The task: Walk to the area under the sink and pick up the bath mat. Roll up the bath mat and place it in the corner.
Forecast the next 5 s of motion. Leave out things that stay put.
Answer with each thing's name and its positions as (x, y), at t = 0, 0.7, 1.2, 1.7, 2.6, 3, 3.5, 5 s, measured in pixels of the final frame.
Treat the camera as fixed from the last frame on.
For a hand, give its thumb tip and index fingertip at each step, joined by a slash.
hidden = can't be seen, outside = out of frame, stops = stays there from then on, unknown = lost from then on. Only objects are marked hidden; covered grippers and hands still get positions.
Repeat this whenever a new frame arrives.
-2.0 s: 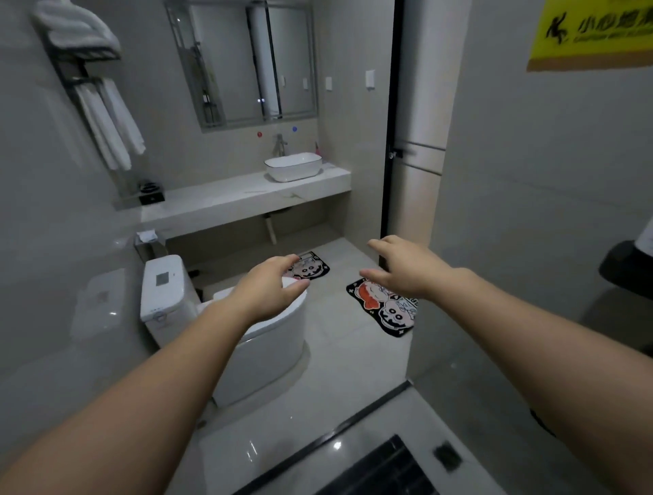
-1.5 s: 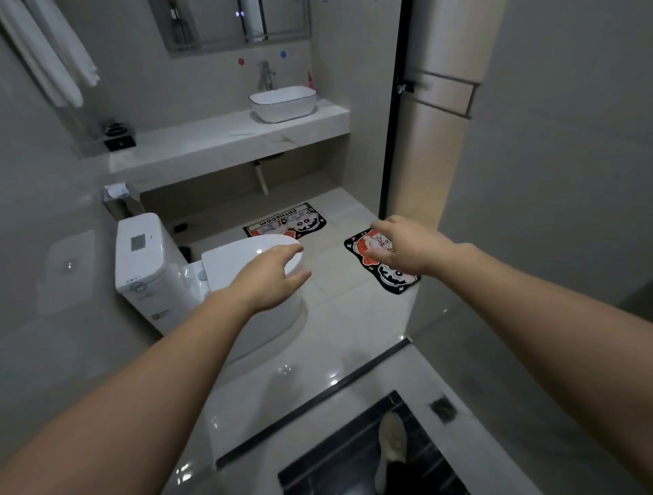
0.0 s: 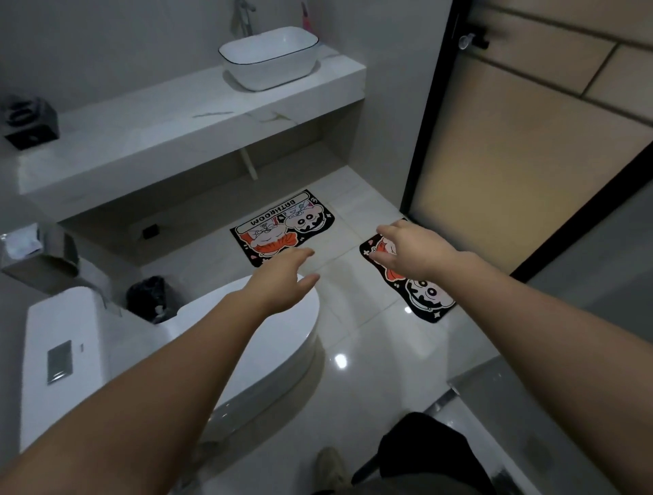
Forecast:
black cartoon bath mat: (283, 229) (283, 229) (283, 229) (283, 229) (283, 229) (283, 229) (286, 229) (291, 196)
left hand: (318, 272)/(312, 245) (327, 182)/(318, 170) (304, 144)/(295, 136) (276, 125)/(270, 119) (257, 161)/(255, 160) (262, 192)/(259, 189) (282, 207)/(282, 199) (275, 175)/(279, 172)
right hand: (371, 252)/(379, 229) (378, 152)/(377, 140) (344, 126)/(343, 118) (316, 107)/(317, 104) (286, 143)/(286, 145) (282, 186)/(283, 186) (306, 204)/(307, 204) (285, 169)/(281, 165)

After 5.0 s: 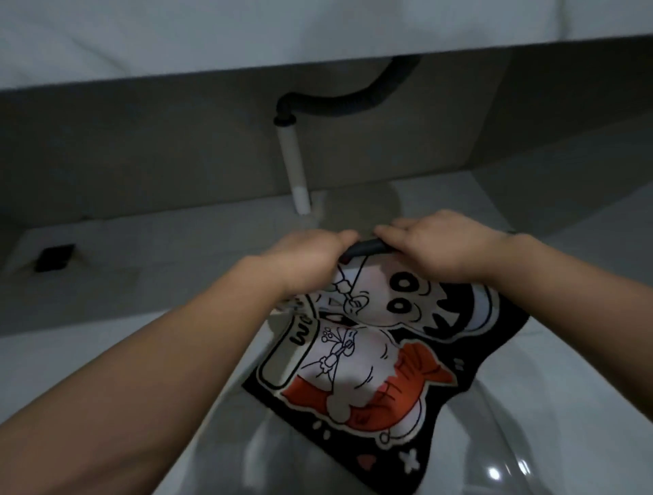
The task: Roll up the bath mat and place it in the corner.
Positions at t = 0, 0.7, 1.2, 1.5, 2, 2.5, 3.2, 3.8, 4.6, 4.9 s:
black cartoon bath mat: (367, 342) (357, 344) (356, 343) (355, 347) (356, 345) (355, 347) (357, 348) (365, 339) (359, 323) (342, 312)
left hand: (335, 256)/(355, 247) (315, 268)/(336, 246) (318, 271)/(323, 257) (327, 270)/(330, 258) (313, 273)/(335, 256) (331, 273)/(330, 266) (332, 269)/(329, 260) (341, 281)/(335, 272) (327, 281)/(333, 268) (338, 287)/(338, 261)
right hand: (384, 249)/(370, 226) (383, 273)/(353, 243) (401, 265)/(379, 255) (387, 271)/(371, 261) (399, 269)/(388, 260) (395, 273)/(378, 263) (385, 272)/(382, 254) (373, 273)/(356, 245) (368, 283)/(366, 263) (372, 287)/(367, 277)

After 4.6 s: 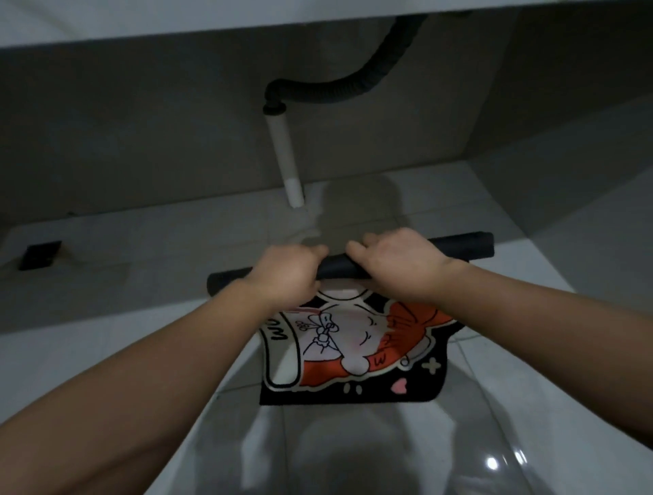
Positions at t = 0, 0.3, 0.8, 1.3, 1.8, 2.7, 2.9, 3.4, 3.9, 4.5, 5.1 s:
black cartoon bath mat: (352, 316) (334, 305) (339, 294) (345, 288) (329, 284) (346, 281) (338, 271) (345, 277) (346, 272) stops
left hand: (317, 273)/(323, 260) (328, 280)/(327, 252) (317, 260)/(318, 244) (321, 283)/(322, 238) (310, 272)/(313, 246) (325, 280)/(321, 244) (323, 282)/(320, 259) (328, 290)/(323, 265) (323, 271)/(327, 246) stops
right hand: (359, 274)/(357, 253) (364, 279)/(358, 268) (350, 273)/(350, 253) (363, 252)/(353, 241) (362, 276)/(352, 259) (364, 264)/(356, 251) (372, 267)/(364, 252) (362, 264)/(356, 251) (356, 287)/(352, 258) (361, 288)/(357, 260) (360, 283)/(359, 258)

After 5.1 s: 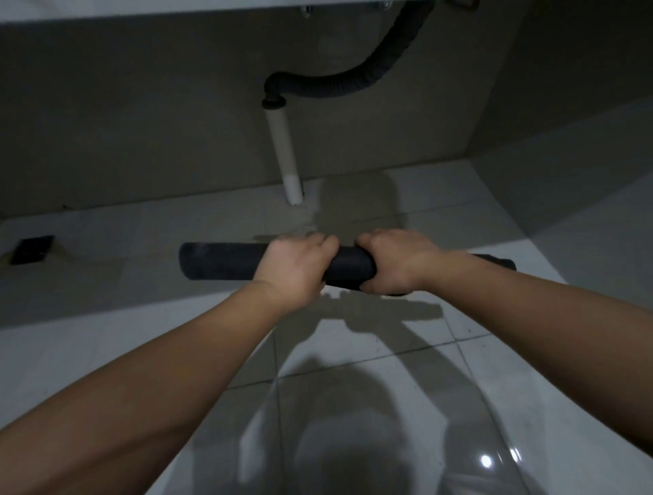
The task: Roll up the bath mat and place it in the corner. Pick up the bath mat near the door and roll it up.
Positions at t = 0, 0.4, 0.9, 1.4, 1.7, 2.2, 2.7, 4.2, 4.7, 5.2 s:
black cartoon bath mat: (347, 267) (347, 265) (350, 267) (357, 267) (402, 263) (621, 234) outside (609, 217) outside outside
left hand: (324, 267)/(331, 243) (338, 285)/(331, 261) (336, 289)/(333, 262) (335, 272)/(338, 253) (361, 274)/(364, 253) (512, 237)/(498, 252) (579, 223)/(555, 228) (541, 274)/(539, 259) (644, 370)/outside outside
right hand: (360, 283)/(359, 258) (378, 267)/(367, 252) (377, 265)/(368, 248) (401, 298)/(392, 272) (425, 287)/(415, 265) (526, 279)/(534, 260) (586, 263)/(594, 227) (562, 283)/(558, 264) outside outside

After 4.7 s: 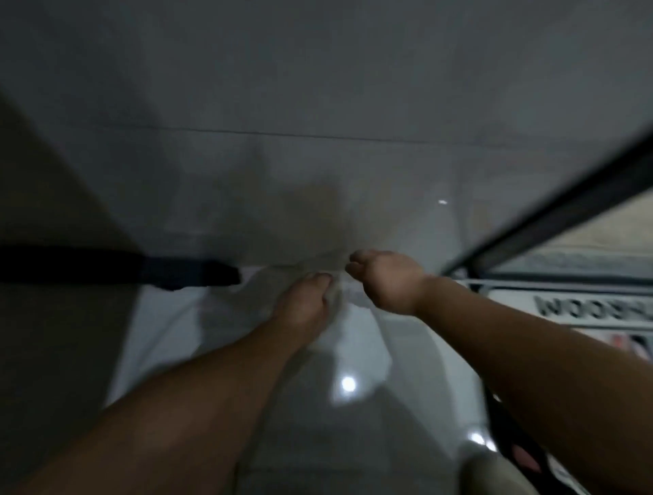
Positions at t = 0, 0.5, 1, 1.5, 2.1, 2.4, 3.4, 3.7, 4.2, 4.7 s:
black cartoon bath mat: (582, 342) (582, 342) (582, 342) (582, 342) (596, 390) (575, 380) outside outside outside outside
left hand: (326, 295)/(333, 276) (502, 325)/(514, 309) outside outside outside outside outside outside outside outside
right hand: (369, 278)/(355, 271) (601, 339)/(578, 329) outside outside outside outside outside outside outside outside

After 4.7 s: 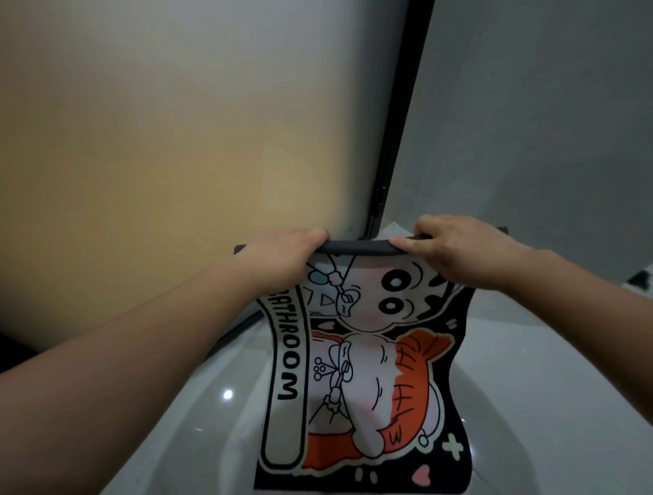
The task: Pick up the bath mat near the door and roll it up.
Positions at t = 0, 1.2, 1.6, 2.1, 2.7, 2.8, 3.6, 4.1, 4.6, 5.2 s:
black cartoon bath mat: (362, 352) (359, 362) (366, 365) (362, 362) (370, 368) (374, 362) (372, 350) (363, 351) (346, 338) (360, 333)
left hand: (299, 250)/(323, 243) (326, 264)/(332, 253) (318, 262)/(320, 259) (341, 273)/(341, 253) (330, 290)/(347, 262) (334, 289)/(349, 277) (337, 308)/(342, 295) (344, 308)/(344, 284) (345, 280)/(352, 265) (341, 291)/(356, 275)
right hand: (430, 258)/(394, 238) (424, 263)/(416, 262) (424, 266)/(415, 262) (424, 277)/(425, 273) (416, 271)/(402, 262) (415, 271)/(398, 262) (392, 281)/(372, 266) (387, 277)/(382, 271) (392, 304)/(386, 286) (391, 306)/(383, 282)

